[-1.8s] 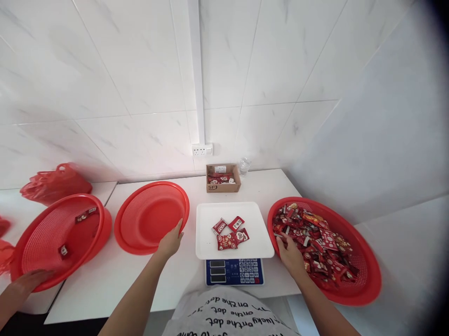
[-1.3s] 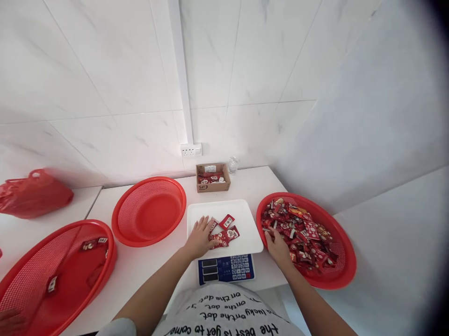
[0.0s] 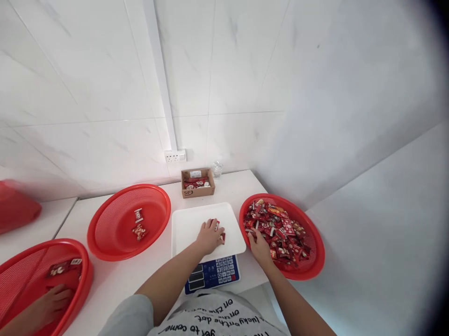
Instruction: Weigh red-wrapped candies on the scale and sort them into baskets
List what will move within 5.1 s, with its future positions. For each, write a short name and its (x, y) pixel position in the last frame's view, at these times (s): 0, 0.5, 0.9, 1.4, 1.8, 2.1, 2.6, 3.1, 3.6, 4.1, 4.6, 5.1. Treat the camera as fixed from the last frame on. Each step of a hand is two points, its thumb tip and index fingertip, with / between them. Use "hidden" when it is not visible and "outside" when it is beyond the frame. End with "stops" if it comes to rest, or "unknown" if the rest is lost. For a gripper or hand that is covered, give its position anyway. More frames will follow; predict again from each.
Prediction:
bunch of red and white candies: (220, 232) (208, 236) (205, 234) (149, 219) stops
red and orange snack packet: hidden hidden hidden hidden hidden hidden hidden hidden (277, 247) (227, 239) (200, 238) (198, 231)
red and yellow candy: hidden hidden hidden hidden hidden hidden hidden hidden hidden hidden (191, 236) (213, 231)
dark red candy: hidden hidden hidden hidden hidden hidden hidden hidden hidden (233, 225) (215, 235) (232, 245)
left hand: (223, 241)/(223, 231) (211, 238)/(214, 237) (204, 236)/(209, 234) (164, 233)/(162, 221) (196, 243)/(194, 231) (205, 243)/(203, 232) (224, 249)/(220, 239) (224, 243)/(221, 234) (212, 249)/(211, 241) (235, 260)/(225, 232) (200, 232)/(197, 232) (200, 239)/(201, 228)
right hand: (250, 233)/(249, 228) (249, 233)/(247, 228) (249, 234)/(246, 231) (252, 242)/(246, 231) (265, 231)/(264, 219) (271, 260)/(265, 239) unknown

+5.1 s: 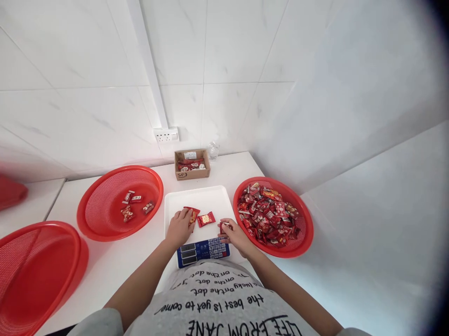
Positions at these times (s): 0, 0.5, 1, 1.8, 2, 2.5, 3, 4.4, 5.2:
dark red candy: (224, 227) (214, 228) (208, 225) (199, 221) stops
pink and white candy: hidden hidden hidden hidden hidden hidden hidden (231, 205) (200, 198)
left hand: (193, 222)/(194, 211) (190, 223)/(187, 208) (208, 239)/(212, 222) (199, 232)/(195, 216) (205, 229)/(200, 213) (214, 228)/(208, 213) (209, 230)/(204, 214) (200, 237)/(199, 226) (201, 231)/(198, 215)
right hand: (221, 225)/(220, 222) (211, 229)/(212, 224) (213, 232)/(214, 220) (275, 215)/(282, 204) (253, 221)/(252, 211) (266, 229)/(260, 214) (271, 217)/(269, 208) (231, 203)/(229, 205) (230, 216)/(228, 206)

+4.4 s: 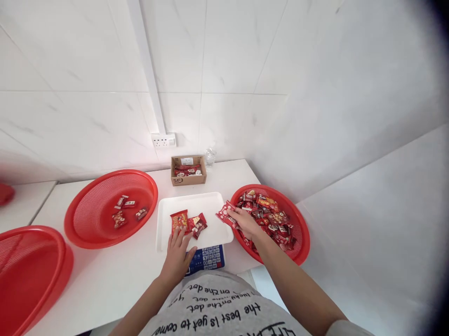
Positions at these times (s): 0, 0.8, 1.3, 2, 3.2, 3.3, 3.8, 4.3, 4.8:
red plastic basket: (111, 208) (111, 208) (111, 208) (117, 207) outside stops
red plastic basket: (27, 278) (27, 278) (27, 278) (27, 278) (60, 290) (60, 291) (90, 253) (105, 231) (105, 232)
pink and white candy: (226, 212) (194, 205) stops
left hand: (192, 246)/(192, 234) (194, 239)/(191, 222) (203, 235)/(203, 223) (85, 243)/(74, 239) (125, 235)/(115, 229) (140, 236)/(129, 228) (153, 238)/(146, 222) (155, 232)/(153, 219) (178, 233)/(182, 217)
right hand: (226, 210)/(224, 212) (225, 224)/(223, 213) (231, 230)/(233, 219) stops

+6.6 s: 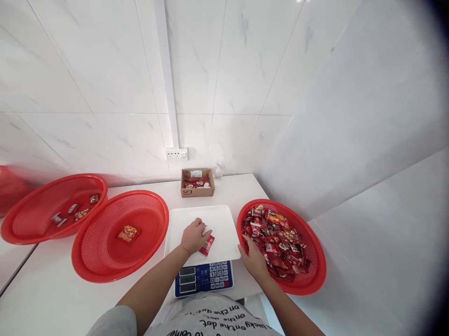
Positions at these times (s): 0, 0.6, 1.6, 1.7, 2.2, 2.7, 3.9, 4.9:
red candy with white lettering: (208, 245) (208, 241) hidden hidden hidden (144, 250) stops
bunch of pink and orange candies: hidden hidden hidden hidden hidden hidden (269, 243) (197, 234)
left hand: (209, 230)/(206, 232) (210, 242)/(209, 237) (164, 237)/(161, 231) (165, 238)/(161, 231) (173, 237)/(168, 227) (191, 245)/(188, 234) (192, 251)/(193, 242) (202, 255)/(202, 236)

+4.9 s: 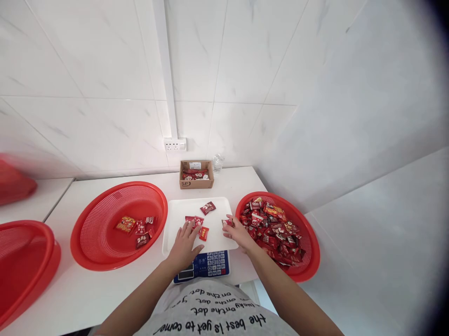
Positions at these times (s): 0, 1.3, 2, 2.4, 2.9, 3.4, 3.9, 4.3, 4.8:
red plastic basket: (14, 271) (14, 271) (14, 271) (14, 271) (14, 271) (14, 271) (14, 271) outside (4, 227)
red plastic basket: (119, 225) (119, 225) (119, 225) (119, 225) (119, 225) (119, 225) (119, 225) (112, 250) (93, 290)
bunch of pink and orange candies: (196, 225) (195, 226) (194, 217) (192, 218) (187, 225) (188, 222) (188, 227) stops
pair of dark red candies: (218, 216) (200, 229) stops
left hand: (200, 245)/(200, 227) (211, 240)/(209, 219) (215, 234)/(212, 215) (207, 237)/(212, 228) (212, 226)/(206, 215) (206, 226)/(199, 212) (118, 228)/(99, 221) (66, 252)/(57, 253) (66, 248)/(81, 233)
right hand: (223, 224)/(225, 215) (238, 227)/(237, 220) (243, 235)/(242, 229) stops

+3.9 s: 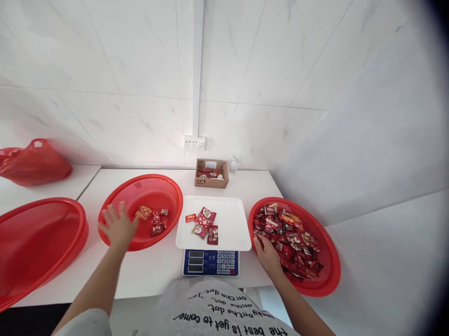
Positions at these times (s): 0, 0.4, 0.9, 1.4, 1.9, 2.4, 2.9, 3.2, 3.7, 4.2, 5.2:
red plastic basket: (34, 250) (21, 256) (74, 193) (74, 193) (137, 189) (147, 190) stops
red plastic basket: (141, 212) (131, 234) (109, 269) (55, 259) stops
bunch of pink and orange candies: (201, 222) (201, 222) (201, 222) (201, 222) (201, 222) (203, 225) (207, 223) (194, 204) (155, 193) stops
pair of dark red candies: (211, 230) (211, 230) (211, 230) (211, 230) (211, 230) (211, 230) (211, 230) (211, 230) (211, 230) (220, 222) (162, 199)
left hand: (139, 214)/(124, 205) (95, 228)/(87, 228) (95, 225)/(107, 214) (130, 213)/(135, 205) (155, 215)/(163, 208) (209, 237)/(205, 214) (213, 227)/(213, 220) (196, 205)/(196, 206) (197, 209)/(193, 199) (222, 233)/(224, 222) (171, 200)/(159, 186)

